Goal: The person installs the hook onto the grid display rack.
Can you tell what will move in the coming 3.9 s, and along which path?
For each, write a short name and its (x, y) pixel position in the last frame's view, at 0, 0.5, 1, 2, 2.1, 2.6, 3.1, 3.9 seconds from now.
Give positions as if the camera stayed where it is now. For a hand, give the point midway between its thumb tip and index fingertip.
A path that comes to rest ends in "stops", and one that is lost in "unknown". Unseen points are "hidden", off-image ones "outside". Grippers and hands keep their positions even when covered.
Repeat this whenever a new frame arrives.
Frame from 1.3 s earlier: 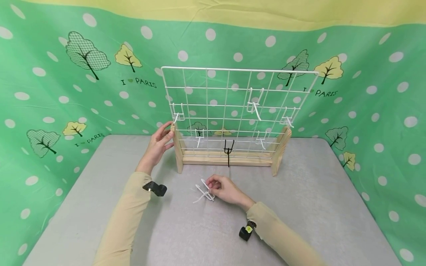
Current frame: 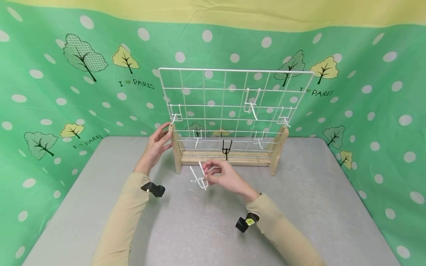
white wire hook: (200, 177) (205, 160) (208, 148) (210, 120) (211, 118) (213, 103) (212, 100) (212, 104)
right hand: (200, 175) (206, 158) (211, 145) (213, 117) (214, 114) (216, 101) (216, 97) (213, 116)

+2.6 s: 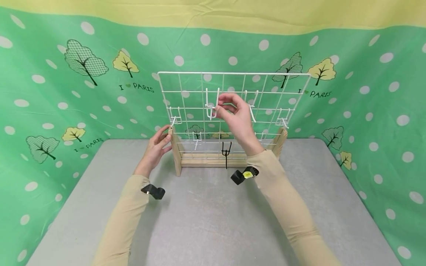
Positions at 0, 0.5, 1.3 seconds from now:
right hand: (214, 103) (214, 99) (212, 118)

